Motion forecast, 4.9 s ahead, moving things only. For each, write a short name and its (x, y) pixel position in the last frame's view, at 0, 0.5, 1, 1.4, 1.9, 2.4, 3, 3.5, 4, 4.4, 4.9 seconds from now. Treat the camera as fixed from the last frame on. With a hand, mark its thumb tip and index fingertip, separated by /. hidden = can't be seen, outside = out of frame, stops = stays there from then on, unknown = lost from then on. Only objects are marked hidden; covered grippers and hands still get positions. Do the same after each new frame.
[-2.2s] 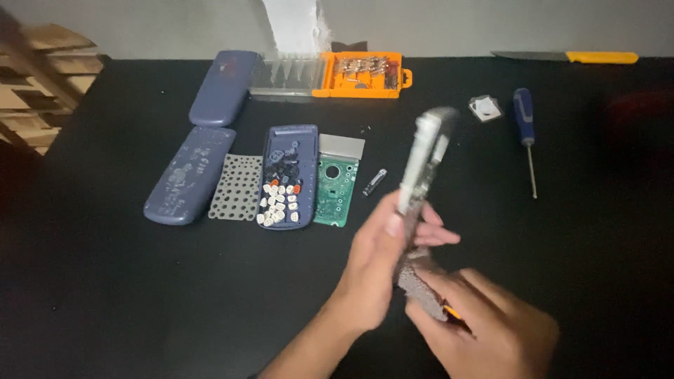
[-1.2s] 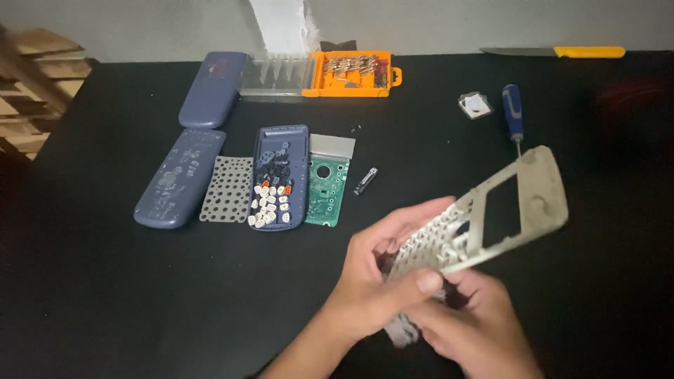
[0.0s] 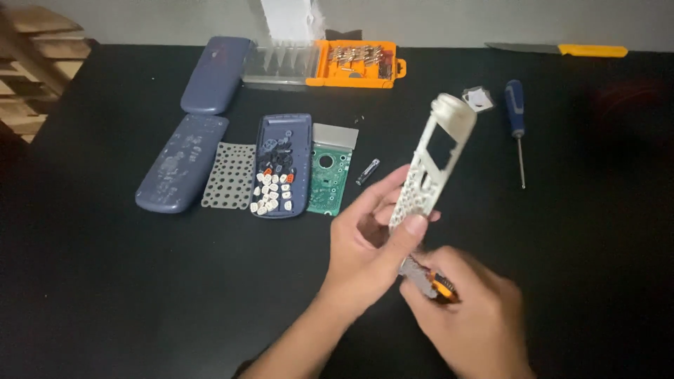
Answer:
white calculator faceplate: (428, 174) (418, 189) (399, 183) (427, 173) (397, 175) (484, 223) (494, 232) (495, 231) (431, 185) (455, 195) (503, 221)
gray cloth wrapped around orange-black screwdriver: (421, 278) (416, 276) (420, 268) (422, 266) (415, 265) (419, 309) (441, 316) (438, 316) (440, 287) (483, 243) (558, 235)
left hand: (423, 224)/(411, 168) (409, 217)/(415, 178) (384, 199)/(420, 190) (395, 213)/(428, 178) (355, 194)/(434, 202) (445, 262)/(430, 184) (458, 285)/(412, 188) (461, 280)/(415, 194) (444, 244)/(400, 182) (463, 248)/(394, 176) (423, 239)/(402, 192)
right hand: (412, 277)/(417, 270) (426, 278)/(418, 265) (416, 290)/(422, 272) (428, 273)/(428, 268) (409, 277)/(411, 264) (423, 267)/(414, 267) (433, 276)/(431, 279) (428, 281)/(427, 279) (423, 250)/(419, 267) (479, 233)/(451, 216) (531, 227)/(488, 186)

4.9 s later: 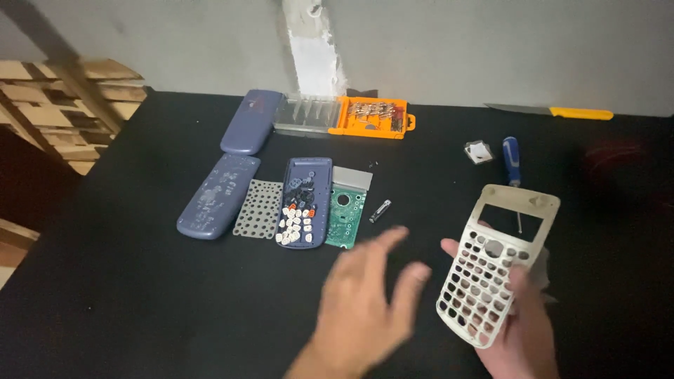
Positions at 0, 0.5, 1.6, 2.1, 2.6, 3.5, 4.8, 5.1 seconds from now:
white calculator faceplate: (492, 261) (495, 265) (502, 264) (496, 262) (504, 265) (506, 266) (490, 263) (489, 262)
gray cloth wrapped around orange-black screwdriver: (538, 276) (543, 267) (551, 265) (543, 265) (553, 267) (558, 264) (538, 262) (537, 261)
blue calculator shell holding loose keys: (304, 202) (304, 202) (304, 202) (309, 198) (380, 199) (353, 206) stops
green circuit board with display: (348, 207) (348, 207) (348, 207) (348, 207) (348, 207) (305, 210) (302, 200) (300, 206)
small battery: (380, 211) (384, 209) (416, 214) stops
left hand: (419, 272)/(403, 232) (411, 257)/(378, 215) (387, 227)/(370, 194) (327, 215)/(280, 177) (393, 223)/(356, 181) (366, 234)/(341, 202) (374, 230)/(331, 190) (383, 236)/(337, 186)
right hand: (513, 267)/(479, 230) (498, 249)/(483, 217) (494, 212)/(471, 179) (523, 259)/(496, 219) (514, 210)/(488, 172) (535, 204)/(502, 157) (511, 258)/(486, 223) (513, 257)/(486, 221)

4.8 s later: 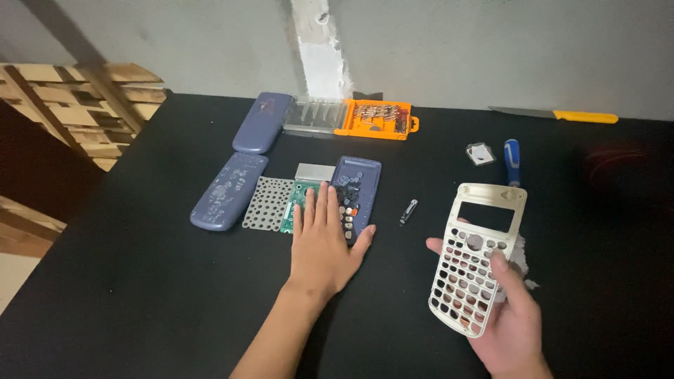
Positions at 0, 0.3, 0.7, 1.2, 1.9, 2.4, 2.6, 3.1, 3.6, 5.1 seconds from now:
white calculator faceplate: (475, 258) (475, 257) (475, 258) (478, 252) (419, 230) (368, 222) (361, 218) (369, 224) (396, 229) (374, 212)
gray cloth wrapped around orange-black screwdriver: (520, 258) (520, 257) (519, 258) (519, 260) (463, 266) (436, 275) (427, 280) (413, 287) (418, 292) (420, 283)
left hand: (373, 226)/(334, 188) (380, 231)/(338, 183) (410, 235)/(415, 208) (423, 247)/(414, 205) (425, 243)/(431, 211) (329, 203)/(382, 180) (323, 203)/(374, 178) (341, 220)/(389, 192) (368, 244)/(407, 212) (334, 224)/(401, 212)
right hand: (493, 253)/(475, 221) (495, 252)/(475, 219) (497, 255)/(478, 221) (504, 249)/(479, 214) (451, 258)/(443, 245) (404, 287)/(424, 250) (421, 275)/(419, 275) (404, 291)/(404, 274) (408, 281)/(409, 276) (403, 284)/(423, 311)

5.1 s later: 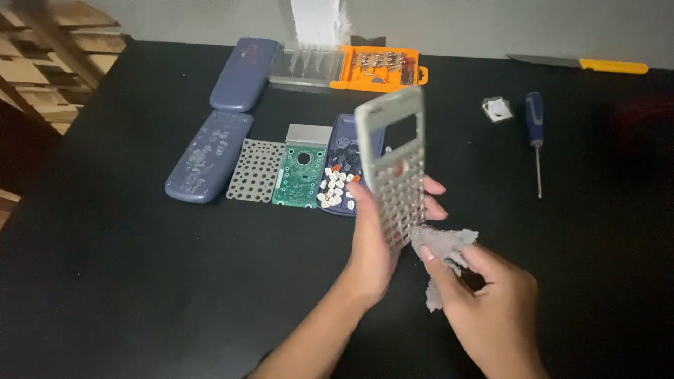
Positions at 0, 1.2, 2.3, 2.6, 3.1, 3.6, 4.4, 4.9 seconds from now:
white calculator faceplate: (397, 174) (438, 188) (480, 220) (484, 220) (476, 204) (475, 203) (471, 189) (480, 198)
gray cloth wrapped around orange-black screwdriver: (444, 256) (440, 274) (432, 281) (438, 278) (442, 270) (439, 270) (434, 281) (439, 279)
left hand: (350, 189)/(427, 174) (376, 184)/(460, 223) (425, 211)/(463, 211) (429, 212)/(470, 213) (416, 201)/(463, 202) (420, 201)/(461, 206) (413, 198)/(458, 195) (435, 206)/(468, 199)
right hand: (425, 257)/(449, 286) (433, 250)/(421, 270) (427, 281)/(443, 302) (438, 268)/(442, 285) (431, 276)/(447, 281) (426, 280)/(432, 270) (417, 279)/(451, 316) (434, 268)/(450, 303)

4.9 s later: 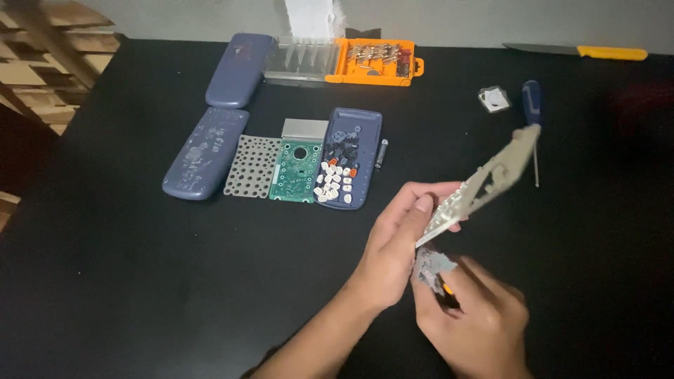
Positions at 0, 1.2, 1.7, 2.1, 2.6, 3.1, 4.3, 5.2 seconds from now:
white calculator faceplate: (472, 189) (471, 202) (460, 184) (441, 168) (421, 182) (405, 179) (421, 185) (401, 311)
gray cloth wrapped around orange-black screwdriver: (434, 272) (432, 274) (429, 264) (419, 265) (413, 281) (415, 279) (431, 279) (554, 264)
left hand: (427, 199)/(460, 191) (449, 223)/(458, 200) (435, 209)/(446, 189) (425, 199)/(437, 167) (428, 210)/(414, 175) (413, 191)/(418, 183) (444, 205)/(426, 181) (399, 323)/(359, 260)
right hand: (429, 261)/(444, 295) (417, 288)/(443, 291) (410, 267)/(427, 272) (412, 275)/(435, 237) (402, 288)/(408, 258) (405, 286)/(420, 278) (439, 285)/(438, 275) (559, 278)/(576, 254)

